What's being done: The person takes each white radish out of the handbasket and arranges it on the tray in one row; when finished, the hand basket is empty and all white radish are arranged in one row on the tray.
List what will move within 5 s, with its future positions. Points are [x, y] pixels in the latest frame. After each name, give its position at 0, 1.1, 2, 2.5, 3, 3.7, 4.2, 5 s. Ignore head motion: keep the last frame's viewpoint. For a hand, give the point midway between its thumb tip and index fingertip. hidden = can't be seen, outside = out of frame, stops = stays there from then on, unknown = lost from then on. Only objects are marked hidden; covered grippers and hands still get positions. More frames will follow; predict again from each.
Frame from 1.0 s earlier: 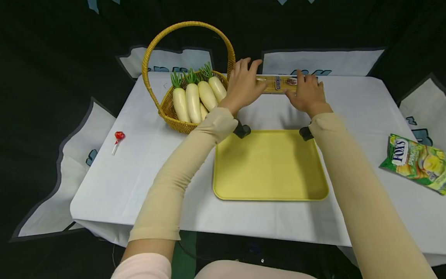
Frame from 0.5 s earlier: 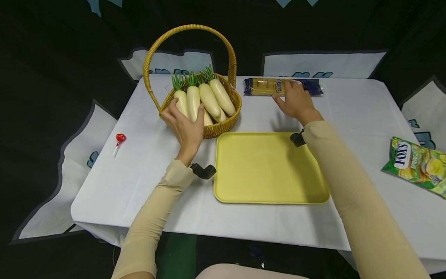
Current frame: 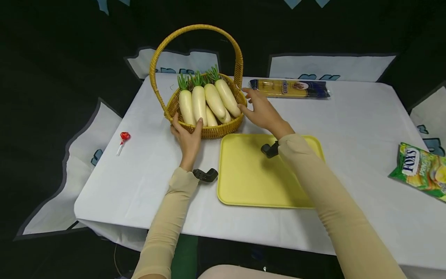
white radish with green top: [215, 102] [215, 102] [214, 103] [214, 103] [218, 95] [229, 116] [238, 172] [226, 176]
right hand: [234, 98] [207, 98] [209, 100] [211, 98] [220, 93] [233, 115] [239, 167] [226, 169]

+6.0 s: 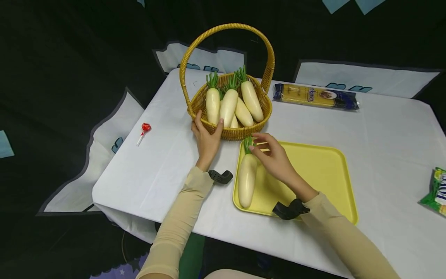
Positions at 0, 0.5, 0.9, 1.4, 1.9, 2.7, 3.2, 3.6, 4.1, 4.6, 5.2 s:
right hand: [246, 140] [242, 111] [235, 100] [232, 96] [232, 99] [228, 101] [227, 102] [227, 102] [228, 102] [230, 100] [232, 97]

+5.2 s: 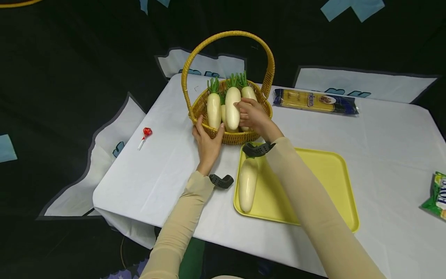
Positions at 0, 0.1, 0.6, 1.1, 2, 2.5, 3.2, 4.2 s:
white radish with green top: [233, 108] [233, 107] [248, 106] [265, 141] [267, 185] [268, 185] [266, 191] [266, 191]
right hand: [233, 101] [234, 101] [247, 98] [264, 132] [267, 174] [266, 174] [266, 163] [236, 120]

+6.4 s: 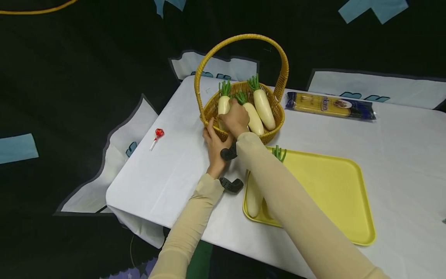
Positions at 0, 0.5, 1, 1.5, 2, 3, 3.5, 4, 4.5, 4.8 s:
white radish with green top: [224, 110] [224, 109] [226, 111] [237, 108] [258, 105] [300, 164] [302, 190] [298, 192] stops
right hand: [219, 108] [219, 106] [223, 103] [237, 97] [258, 95] [297, 153] [296, 177] [290, 180] [291, 178] [290, 176]

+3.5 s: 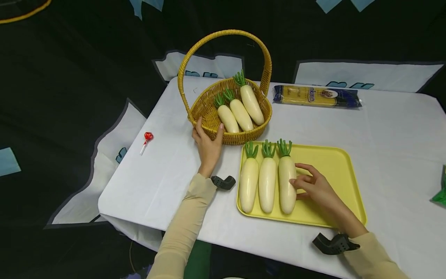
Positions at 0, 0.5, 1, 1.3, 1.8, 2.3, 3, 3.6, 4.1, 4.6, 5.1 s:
white radish with green top: [228, 119] [228, 119] [228, 119] [228, 119] [228, 119] [228, 119] [228, 119] [228, 119] [220, 114] [223, 116] [227, 111]
right hand: [286, 171] [280, 175] [280, 172] [279, 170] [274, 153] [246, 126] [220, 109] [219, 115] [217, 116] [221, 110] [227, 104]

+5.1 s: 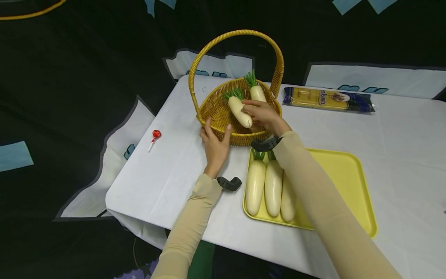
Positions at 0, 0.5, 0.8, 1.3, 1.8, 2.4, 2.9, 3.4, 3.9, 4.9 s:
white radish with green top: [240, 112] [249, 109] [278, 126] [317, 179] [313, 191] [315, 192] [318, 197] [318, 197] [318, 197] hidden
right hand: [237, 105] [248, 103] [276, 118] [313, 169] [308, 186] [310, 185] [309, 175] [303, 156] [272, 114] [246, 110]

